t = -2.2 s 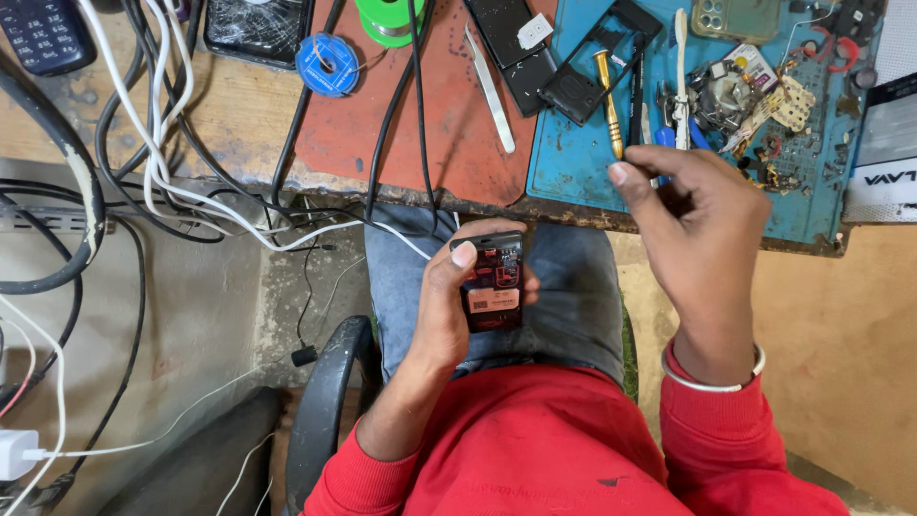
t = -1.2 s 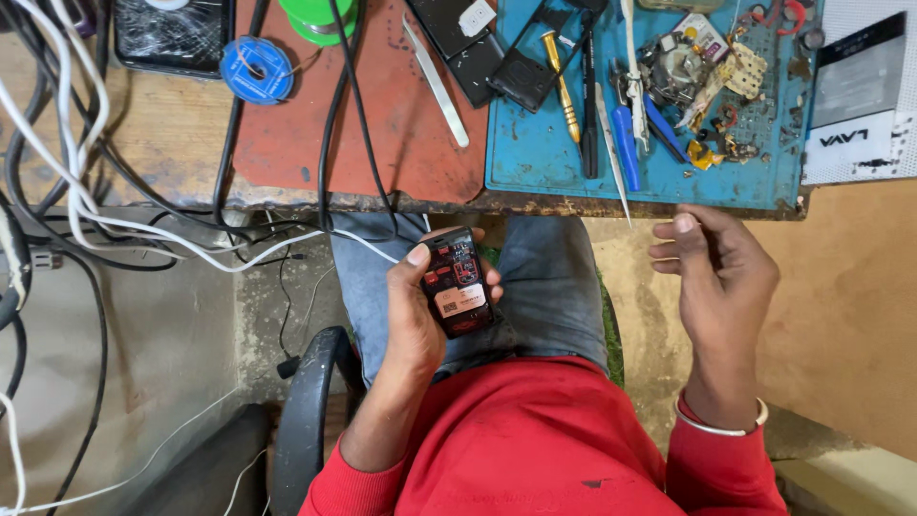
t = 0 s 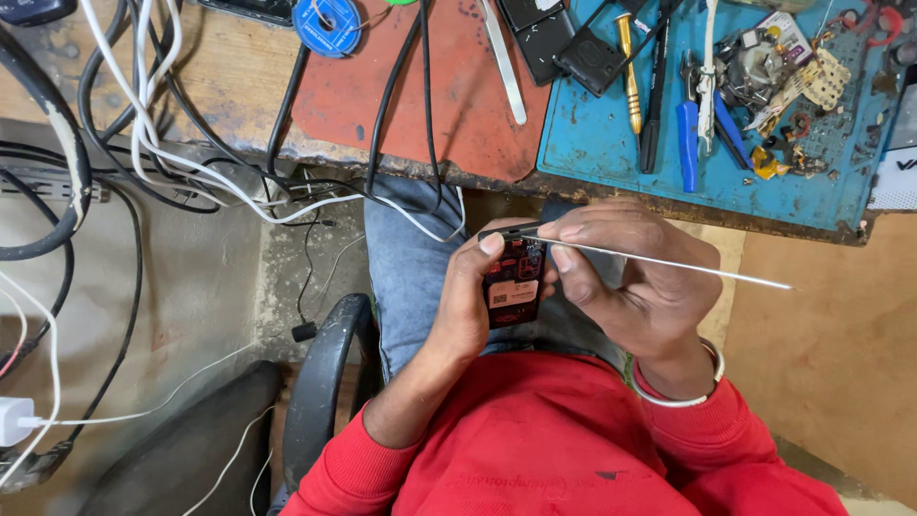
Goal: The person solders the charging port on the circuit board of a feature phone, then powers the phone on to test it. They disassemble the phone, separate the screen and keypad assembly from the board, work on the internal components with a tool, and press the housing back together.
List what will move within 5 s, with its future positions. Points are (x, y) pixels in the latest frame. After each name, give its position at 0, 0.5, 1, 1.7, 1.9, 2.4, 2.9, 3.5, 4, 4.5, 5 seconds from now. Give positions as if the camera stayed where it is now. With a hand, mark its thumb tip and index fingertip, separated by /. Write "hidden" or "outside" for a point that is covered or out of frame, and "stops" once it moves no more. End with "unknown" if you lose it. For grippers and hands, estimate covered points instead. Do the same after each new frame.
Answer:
black phone housing: (512, 278) (517, 280) (514, 278) (486, 252) (469, 241) (482, 238) (479, 237) (471, 246) (534, 255) (557, 258) (551, 250)
phone circuit board with screen: (512, 280) (518, 280) (520, 284) (489, 253) (470, 242) (480, 238) (476, 237) (468, 246) (537, 259) (561, 263) (550, 252)
long metal tweezers: (655, 261) (619, 252) (612, 314) (657, 296) (593, 299) (625, 286) (632, 281) (617, 279) (692, 250) (653, 251) (659, 239)
left hand: (490, 236)/(538, 231) (499, 239)/(530, 219) (520, 251)/(523, 217) (477, 229)/(472, 203) (460, 230)/(453, 211) (513, 249)/(507, 241) (512, 242)/(500, 219) (507, 247)/(495, 221) (499, 273)/(535, 259) (543, 263)/(551, 245) (517, 249)/(535, 233)
right hand: (565, 246)/(578, 232) (533, 247)/(549, 231) (537, 270)/(552, 253) (591, 253)/(589, 229) (530, 288)/(557, 269) (552, 276)/(589, 260) (563, 266)/(600, 257) (556, 263)/(595, 257) (613, 231)/(658, 222) (580, 225)/(628, 216) (595, 218)/(635, 211)

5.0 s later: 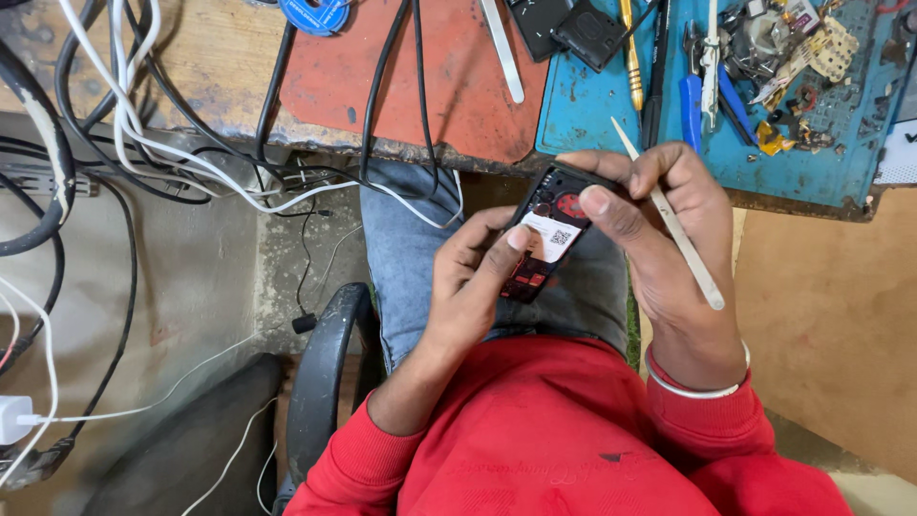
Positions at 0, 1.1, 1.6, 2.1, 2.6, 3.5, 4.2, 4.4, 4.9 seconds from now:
black phone housing: (553, 232) (537, 236) (578, 264) (584, 264) (585, 265) (470, 208) (455, 212) (454, 211) (472, 219)
phone circuit board with screen: (552, 234) (537, 237) (576, 267) (581, 267) (582, 268) (473, 210) (457, 213) (455, 212) (475, 220)
long metal tweezers: (668, 214) (647, 264) (656, 226) (659, 222) (660, 224) (597, 338) (530, 367) (595, 369) (644, 335)
left hand: (517, 232)/(536, 215) (527, 244)/(528, 214) (552, 275)/(562, 259) (553, 272)/(553, 256) (553, 275)/(555, 260) (410, 186)/(496, 168) (392, 188)/(478, 180) (392, 186)/(480, 181) (415, 186)/(498, 181)
right hand: (598, 197)/(639, 189) (564, 228)/(565, 181) (571, 234)/(576, 198) (571, 230)/(582, 198) (579, 228)/(587, 198) (526, 329)/(530, 304) (509, 348)/(493, 338) (524, 355)/(530, 335) (562, 340)/(558, 310)

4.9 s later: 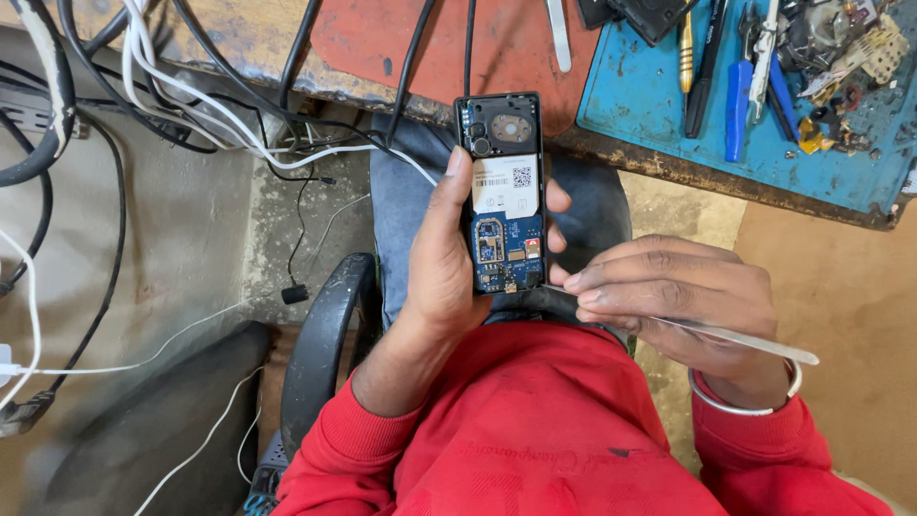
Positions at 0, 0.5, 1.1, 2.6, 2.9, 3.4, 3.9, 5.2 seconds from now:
black phone housing: (503, 193) (518, 202) (552, 222) (496, 195) (513, 211) (518, 216) (532, 223) (504, 154)
phone circuit board with screen: (506, 195) (518, 204) (552, 222) (499, 196) (514, 212) (521, 216) (533, 223) (510, 155)
long metal tweezers: (685, 324) (689, 326) (706, 327) (658, 103) (585, 81) stops
left hand: (447, 153)/(534, 156) (466, 154)/(555, 177) (509, 164)/(583, 201) (431, 175)/(522, 152) (482, 201)/(510, 144) (491, 206)/(527, 152) (508, 214)/(543, 170) (459, 165)/(501, 100)
right hand: (593, 323)/(593, 293) (600, 330)/(601, 312) (614, 347)/(616, 321) (634, 155)/(639, 134) (628, 133)/(651, 103) (541, 318)/(543, 269) (552, 319)/(577, 256) (512, 272)/(549, 202)

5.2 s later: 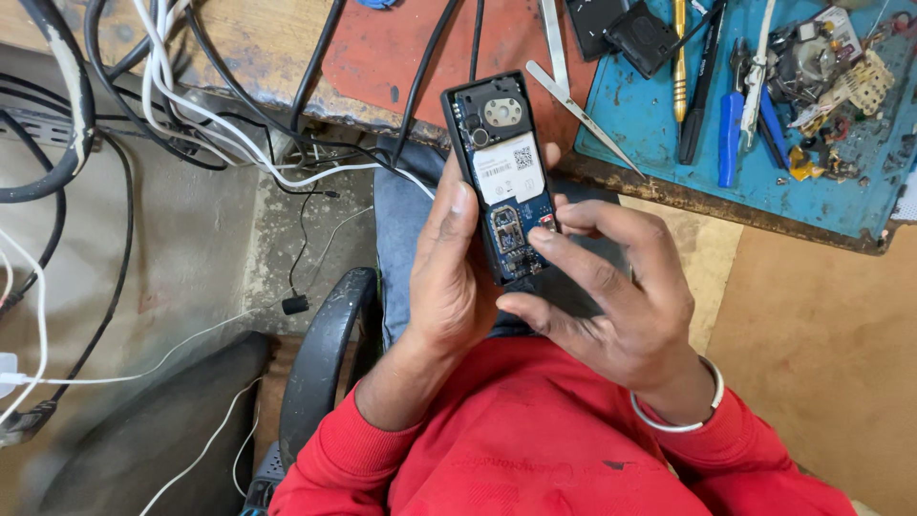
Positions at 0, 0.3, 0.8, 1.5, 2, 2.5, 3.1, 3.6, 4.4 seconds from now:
black phone housing: (503, 179) (511, 176) (497, 187) (504, 188) (448, 164) (444, 169) (465, 198) (479, 212) (466, 187)
phone circuit board with screen: (509, 181) (519, 178) (534, 168) (558, 164) (578, 212) (568, 241) (568, 252) (577, 261) (571, 251)
left hand: (459, 190)/(500, 127) (466, 184)/(497, 119) (500, 201)/(486, 119) (532, 228)/(471, 131) (520, 212)/(457, 123) (525, 221)/(464, 131) (556, 252)/(482, 155) (561, 258)/(511, 176) (549, 235)/(490, 154)
right hand: (509, 293)/(545, 227) (530, 276)/(534, 235) (571, 245)/(579, 223) (601, 212)/(606, 168) (619, 242)/(605, 209) (619, 271)/(611, 229) (644, 237)/(636, 173) (652, 235)/(640, 194) (652, 233)/(622, 186)

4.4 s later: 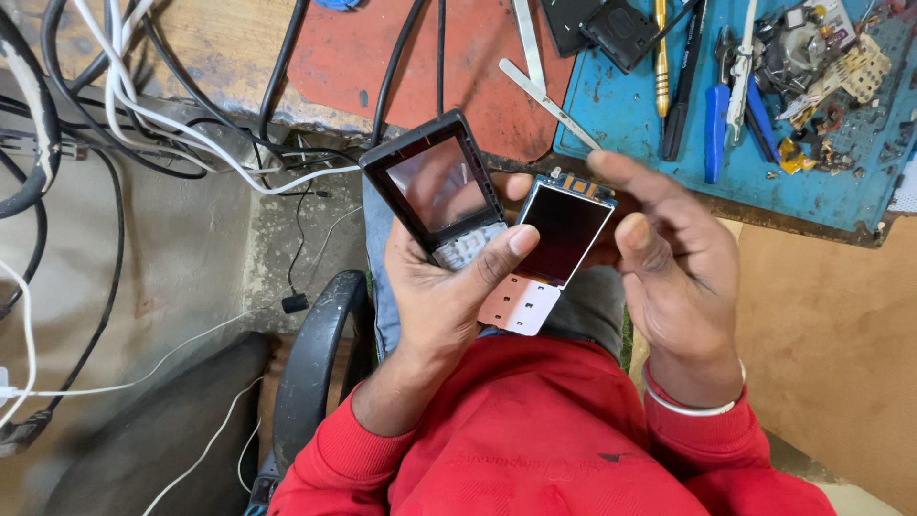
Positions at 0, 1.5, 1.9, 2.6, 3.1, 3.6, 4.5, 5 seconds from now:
black phone housing: (440, 191) (511, 187) (510, 191) (506, 206) (519, 218) (498, 207) (497, 217) (548, 268)
phone circuit board with screen: (550, 254) (519, 189) (517, 192) (512, 205) (521, 220) (497, 210) (495, 219) (549, 271)
left hand: (526, 239)/(465, 156) (459, 224)/(431, 143) (463, 225)/(436, 147) (481, 233)/(445, 162) (531, 251)/(497, 191) (500, 223)/(464, 184) (492, 237)/(457, 194) (534, 251)/(553, 207)
right hand: (630, 235)/(602, 186) (513, 248)/(529, 187) (511, 257)/(519, 192) (524, 250)/(515, 195) (571, 247)/(566, 210) (610, 236)/(580, 199) (599, 264)/(594, 223) (598, 217)/(579, 192)

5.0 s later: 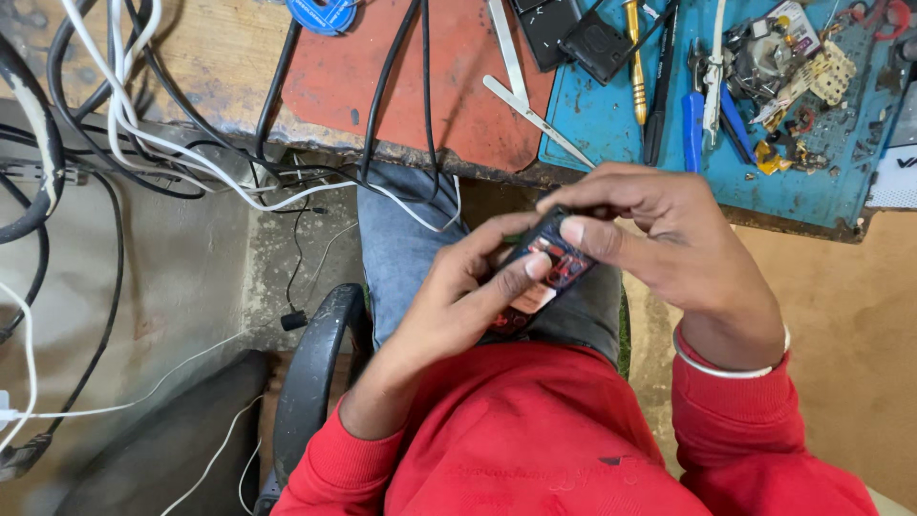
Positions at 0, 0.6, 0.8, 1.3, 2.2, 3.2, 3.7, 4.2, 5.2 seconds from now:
black phone housing: (539, 272) (504, 246) (513, 256) (520, 263) (513, 267) (459, 221) (468, 216) (539, 213) (582, 245)
phone circuit board with screen: (540, 275) (507, 248) (516, 257) (521, 264) (516, 268) (459, 222) (468, 217) (539, 213) (582, 245)
long metal tweezers: (540, 123) (547, 130) (726, 102) (704, 180) (633, 315) (598, 234) (628, 233) (610, 182) (654, 236)
left hand: (524, 256)/(542, 213) (491, 238)/(496, 182) (499, 240)/(512, 180) (503, 241)/(519, 176) (500, 245)/(518, 199) (504, 249)/(499, 233) (506, 238)/(505, 221) (518, 253)/(530, 230) (520, 273)/(525, 258)
right hand: (584, 220)/(565, 197) (575, 170)/(584, 153) (630, 150)/(652, 98) (600, 202)/(614, 168) (552, 250)/(575, 240) (544, 269)/(531, 240) (558, 257)/(548, 229) (543, 238)/(540, 214) (544, 261)/(558, 242)

